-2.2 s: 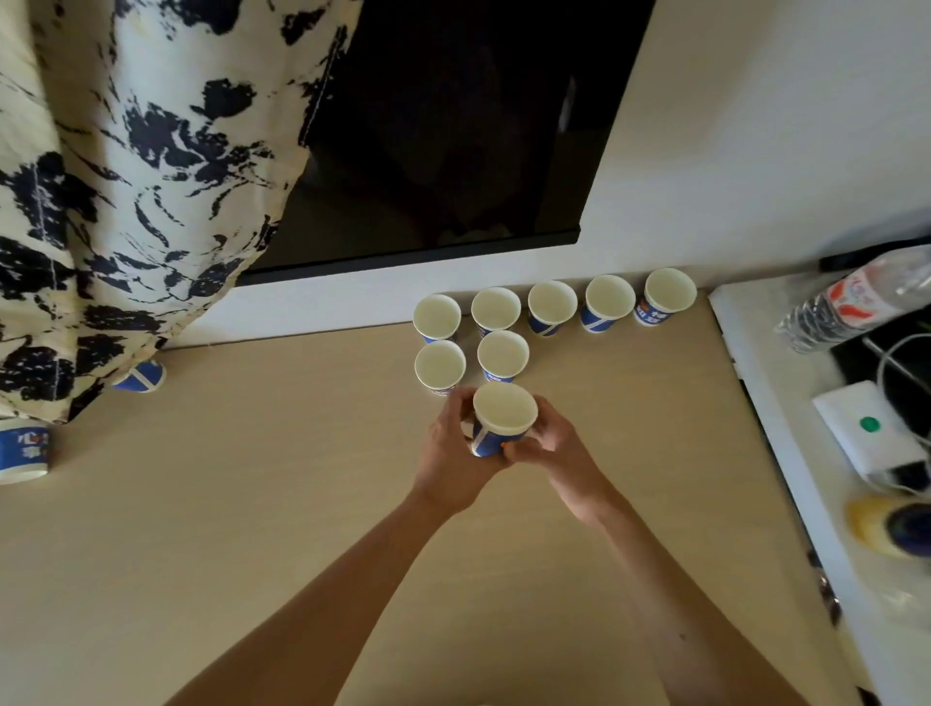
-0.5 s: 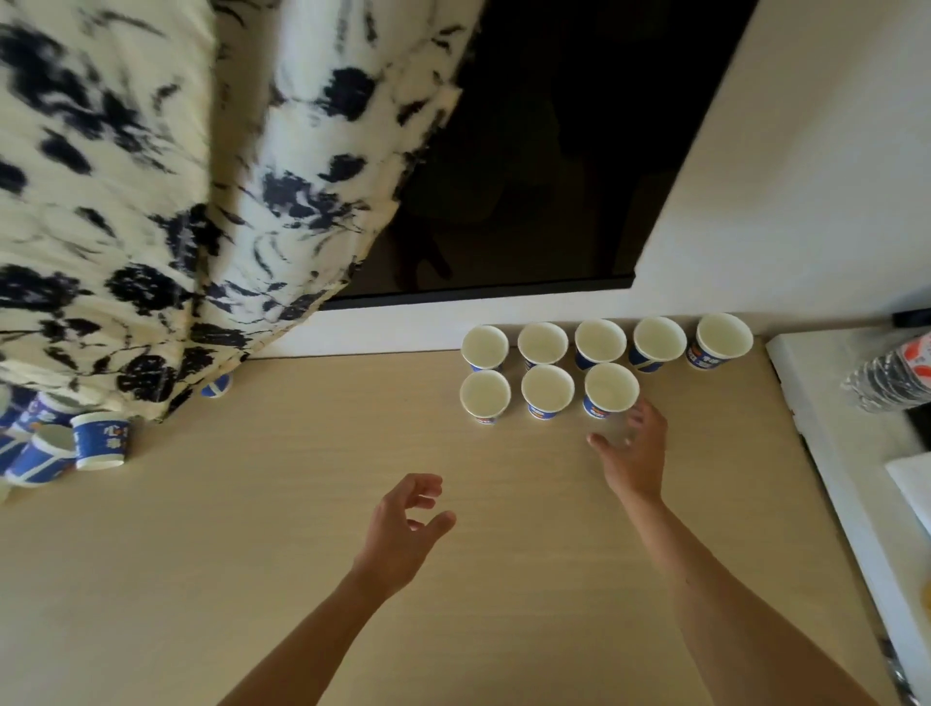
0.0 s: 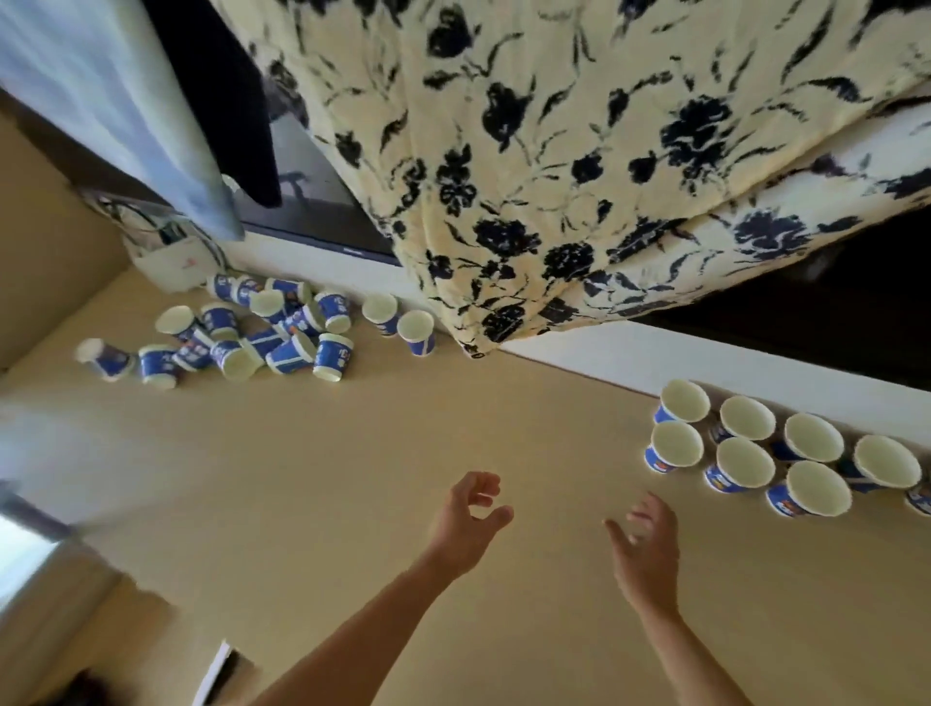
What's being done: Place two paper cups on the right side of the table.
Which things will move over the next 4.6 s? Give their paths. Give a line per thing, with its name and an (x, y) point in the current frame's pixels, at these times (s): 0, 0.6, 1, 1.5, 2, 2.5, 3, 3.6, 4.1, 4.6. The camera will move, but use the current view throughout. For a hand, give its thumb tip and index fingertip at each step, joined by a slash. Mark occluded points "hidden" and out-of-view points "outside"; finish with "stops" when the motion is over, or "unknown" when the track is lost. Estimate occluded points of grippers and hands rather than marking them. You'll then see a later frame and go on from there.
blue and white paper cup: (332, 357) (332, 357) (332, 357) (342, 357) (356, 380) (431, 433) (635, 557) (897, 589) (886, 516) (890, 514)
blue and white paper cup: (291, 354) (291, 354) (291, 354) (289, 365) (271, 392) (332, 409) (524, 521) (794, 614) (791, 567) (829, 568)
left hand: (509, 509)/(499, 485) (315, 428)/(309, 410) (286, 362)/(272, 324) (294, 384)/(281, 366) (284, 413)/(268, 400) (349, 447)/(344, 406) (543, 566)/(531, 509) (775, 651)/(758, 577) (746, 606)/(740, 537) (773, 604)/(764, 534)
right hand: (609, 531)/(638, 499) (401, 488)/(415, 457) (380, 474)/(394, 446) (316, 363)/(348, 331) (334, 381)/(350, 353) (405, 437)/(434, 405) (618, 556)/(657, 536) (866, 596)/(929, 582) (859, 521)/(911, 509) (860, 550)/outside

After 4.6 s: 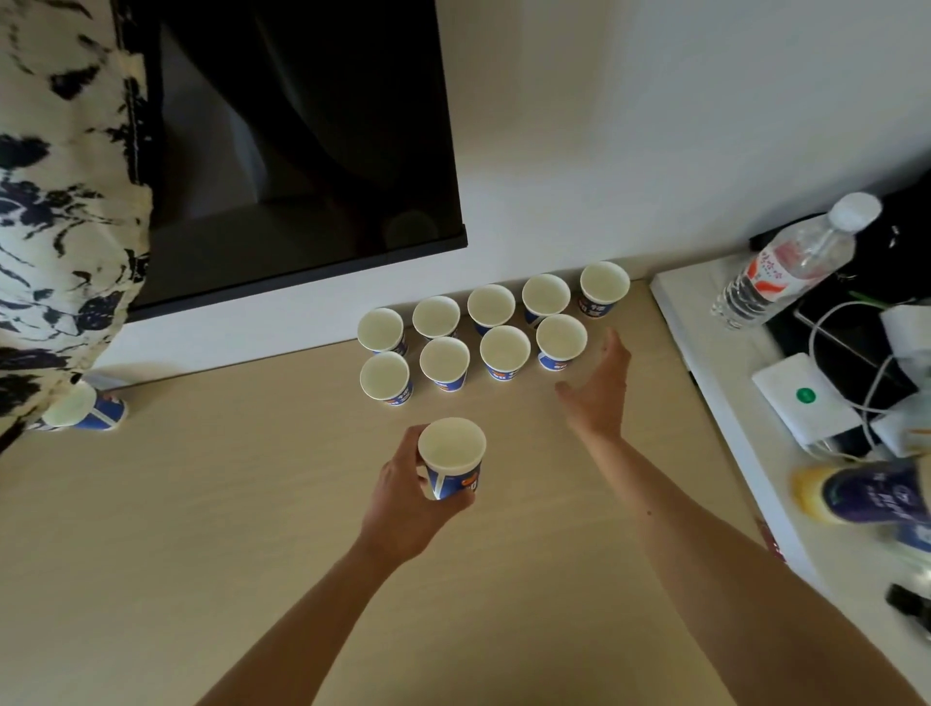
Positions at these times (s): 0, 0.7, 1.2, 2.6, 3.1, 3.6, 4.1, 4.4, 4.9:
blue and white paper cup: (452, 457) (582, 388) (627, 334) stops
left hand: (473, 492)/(448, 434) (545, 458)/(512, 399) (503, 464)/(484, 422) (275, 557)/(246, 531) outside outside outside outside outside
right hand: (559, 383)/(602, 333) (564, 408)/(582, 366) (603, 353)/(634, 332) (355, 504)/(367, 451) (140, 589)/(143, 545) (125, 604)/(116, 565) (82, 585)/(73, 549) outside outside

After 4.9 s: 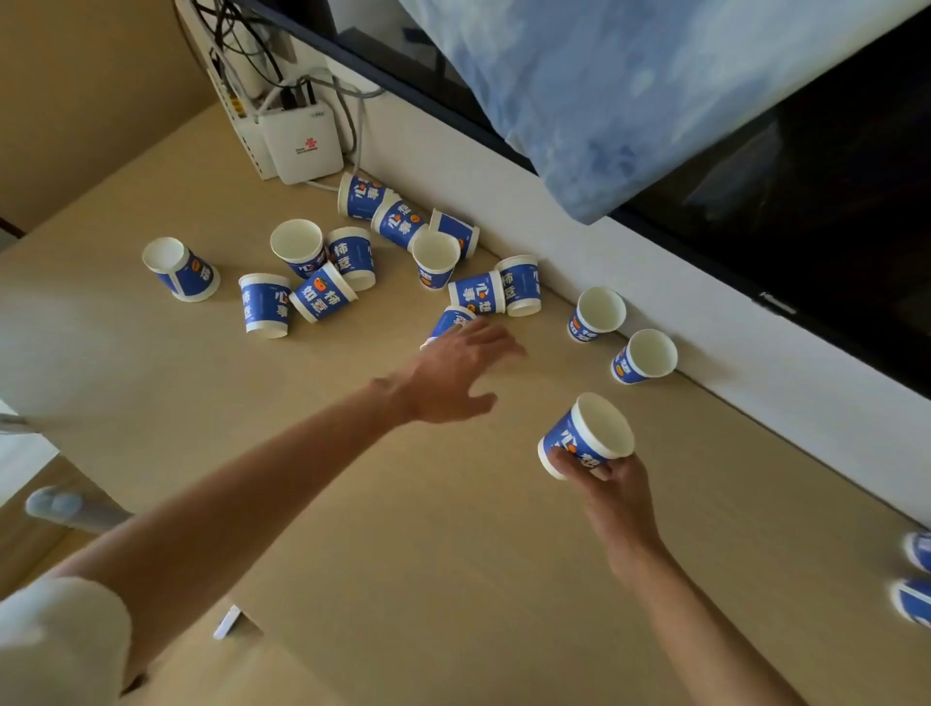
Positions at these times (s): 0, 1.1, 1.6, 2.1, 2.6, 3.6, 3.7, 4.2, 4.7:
blue and white paper cup: (586, 435) outside outside outside outside stops
blue and white paper cup: (449, 325) (721, 604) outside outside outside outside outside outside outside
left hand: (496, 402)/(521, 350) (730, 662)/(706, 601) outside outside outside outside outside outside outside
right hand: (554, 455)/(560, 435) outside/(835, 691) outside outside (926, 687)/outside outside outside outside outside

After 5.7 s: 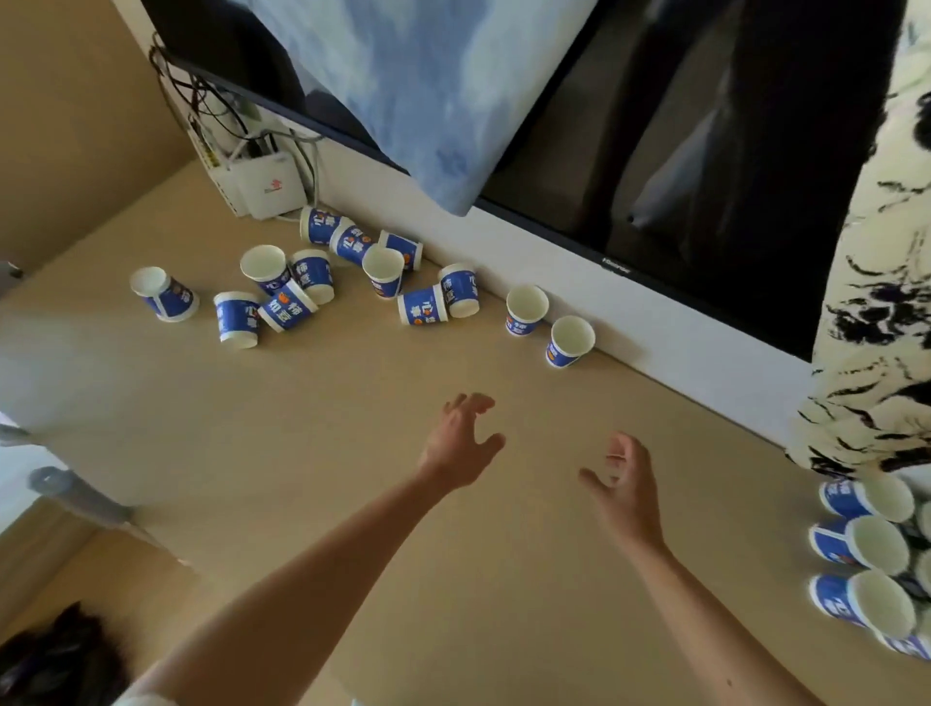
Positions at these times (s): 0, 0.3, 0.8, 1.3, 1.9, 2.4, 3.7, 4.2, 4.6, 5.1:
blue and white paper cup: (569, 341) (569, 341) (567, 340) (590, 378) (769, 608) outside outside stops
blue and white paper cup: (525, 310) (525, 310) (535, 313) (529, 354) (664, 536) outside outside outside outside outside
left hand: (500, 437)/(491, 406) (517, 339)/(496, 299) (537, 336)/(528, 287) (541, 381)/(527, 335) (677, 578)/(657, 509) outside outside outside outside outside
right hand: (581, 478)/(608, 440) (564, 395)/(613, 367) (543, 347)/(580, 329) (567, 383)/(602, 361) (744, 607)/(804, 591) outside outside outside outside outside

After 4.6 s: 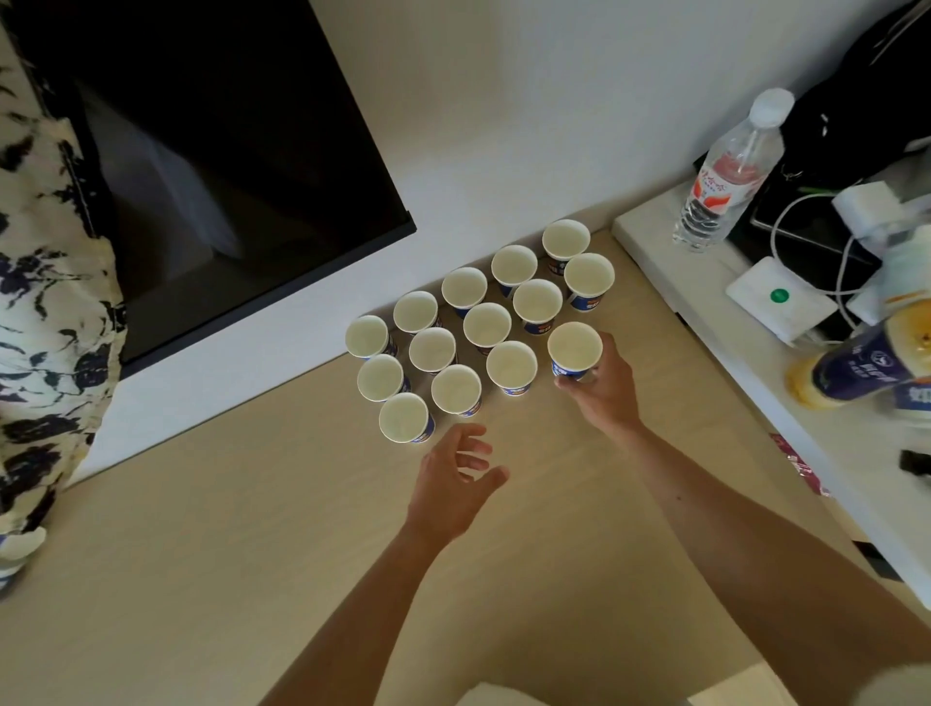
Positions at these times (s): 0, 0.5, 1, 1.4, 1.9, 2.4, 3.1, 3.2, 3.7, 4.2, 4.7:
blue and white paper cup: outside outside outside outside outside outside outside outside outside (17, 687) (306, 599)
blue and white paper cup: outside outside outside outside outside outside outside outside outside outside (188, 667)
left hand: (507, 471)/(487, 434) (487, 478)/(472, 447) (364, 541)/(343, 516) outside outside outside outside outside outside outside (240, 662)/(180, 646)
right hand: (554, 379)/(580, 343) (546, 373)/(572, 336) (527, 482)/(544, 433) (296, 599)/(289, 543) outside outside outside outside outside (35, 691)/(50, 638) (306, 615)/(324, 552)

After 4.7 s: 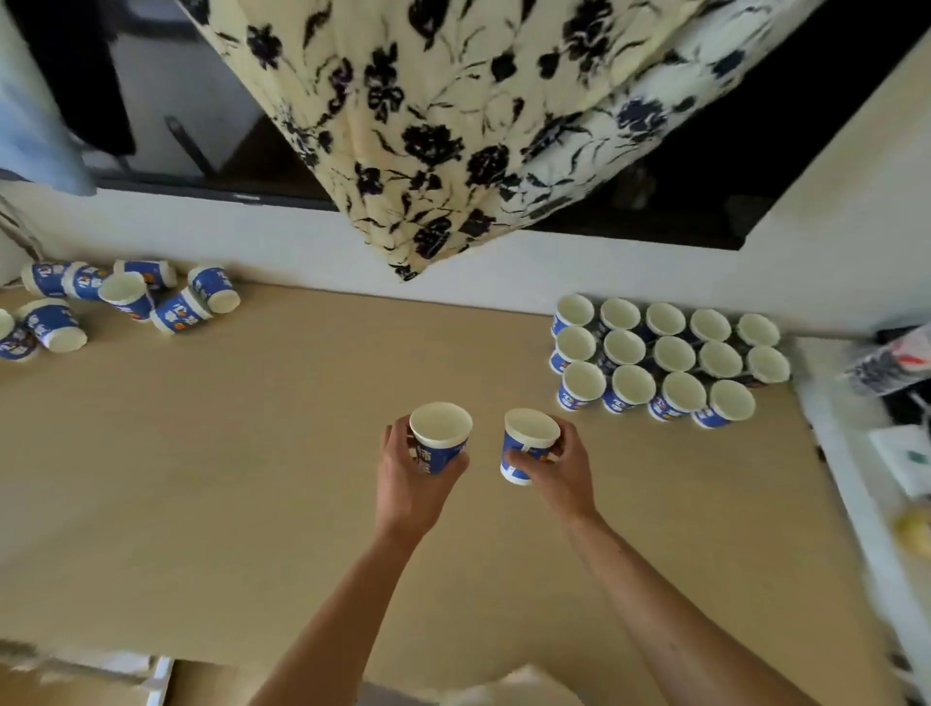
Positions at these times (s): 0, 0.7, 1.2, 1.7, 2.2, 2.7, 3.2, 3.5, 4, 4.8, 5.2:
blue and white paper cup: (528, 444) (774, 447) (793, 409) (790, 405) (786, 404) (786, 404) (786, 404) (786, 404) hidden hidden hidden
blue and white paper cup: (439, 435) (666, 431) (665, 434) (650, 442) (607, 428) (594, 431) (595, 421) (597, 424) (597, 424) hidden hidden
left hand: (467, 456)/(432, 420) (678, 461)/(658, 415) (673, 463)/(654, 416) (656, 471)/(637, 425) (619, 454)/(593, 417) (600, 456)/(580, 420) (604, 449)/(576, 411) (573, 470)/(537, 426) (342, 439)/(309, 408) (169, 338)/(145, 305) (187, 319)/(174, 289)
right hand: (507, 458)/(530, 426) (735, 454)/(780, 443) (756, 420)/(795, 407) (754, 426)/(802, 410) (682, 488)/(710, 464) (638, 472)/(648, 447) (646, 470)/(658, 446) (608, 489)/(616, 466) (420, 435)/(426, 412) (200, 330)/(220, 306) (213, 297)/(236, 278)

